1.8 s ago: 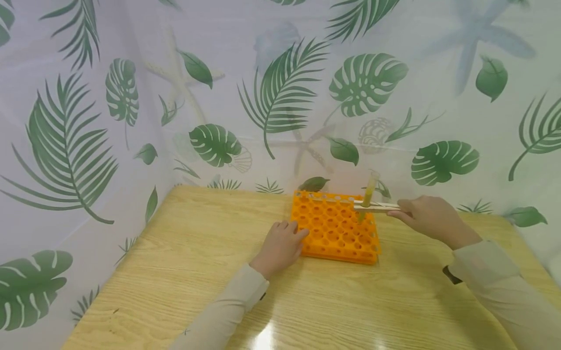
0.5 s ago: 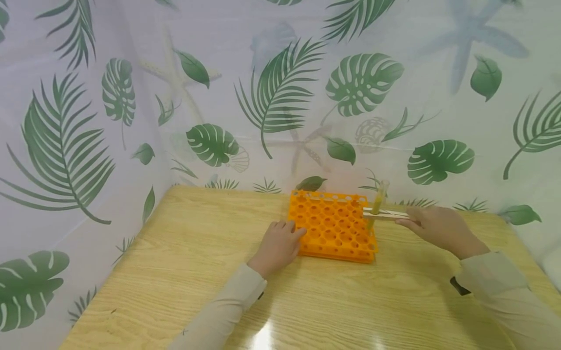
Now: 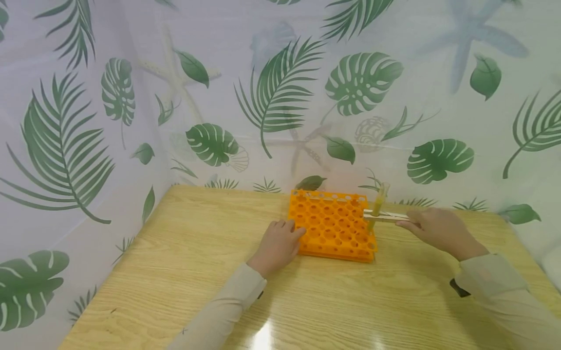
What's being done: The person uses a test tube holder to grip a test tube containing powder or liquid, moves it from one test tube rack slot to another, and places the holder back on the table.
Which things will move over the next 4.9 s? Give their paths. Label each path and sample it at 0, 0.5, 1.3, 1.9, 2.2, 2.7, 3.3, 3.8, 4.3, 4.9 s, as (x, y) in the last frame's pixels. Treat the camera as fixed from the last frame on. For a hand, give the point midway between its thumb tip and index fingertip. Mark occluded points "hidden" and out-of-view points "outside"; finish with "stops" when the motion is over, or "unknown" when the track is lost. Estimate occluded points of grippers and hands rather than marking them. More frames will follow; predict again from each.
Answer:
glass test tube with yellow liquid: (377, 207) (377, 212) (374, 217) (373, 220) stops
wooden test tube holder: (401, 218) (399, 221) (397, 226) (396, 228) (396, 228) (396, 228) (397, 229) (397, 228) (398, 228) (400, 224)

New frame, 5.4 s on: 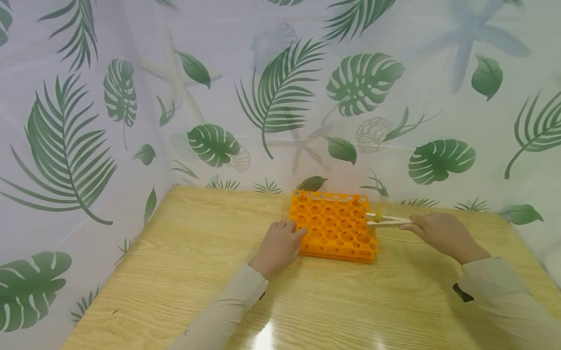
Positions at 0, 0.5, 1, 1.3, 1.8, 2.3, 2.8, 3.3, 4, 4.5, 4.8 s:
wooden test tube holder: (404, 222) (405, 217) (409, 211) (409, 209) (411, 206) (412, 203) (414, 204) (417, 202) (422, 198) (431, 196) (434, 196)
right hand: (408, 226) (411, 223) (409, 217) (409, 213) (413, 213) (416, 211) (416, 211) (421, 210) (426, 205) (435, 205) (439, 205)

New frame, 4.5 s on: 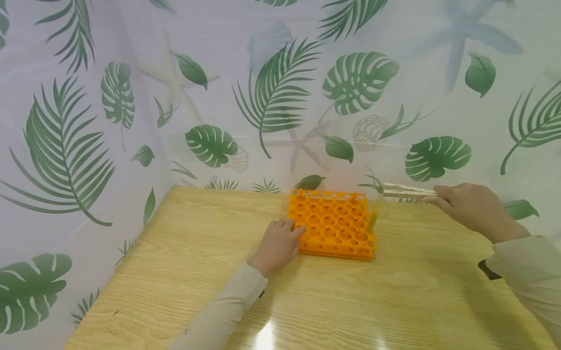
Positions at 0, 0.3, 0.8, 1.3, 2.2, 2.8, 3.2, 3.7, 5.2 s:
wooden test tube holder: (427, 193) (430, 193) (434, 194) (436, 196) (435, 197) (438, 203) (440, 213) (440, 224) (435, 248)
right hand: (431, 202) (435, 202) (439, 203) (440, 205) (432, 197) (435, 204) (438, 214) (435, 221) (431, 246)

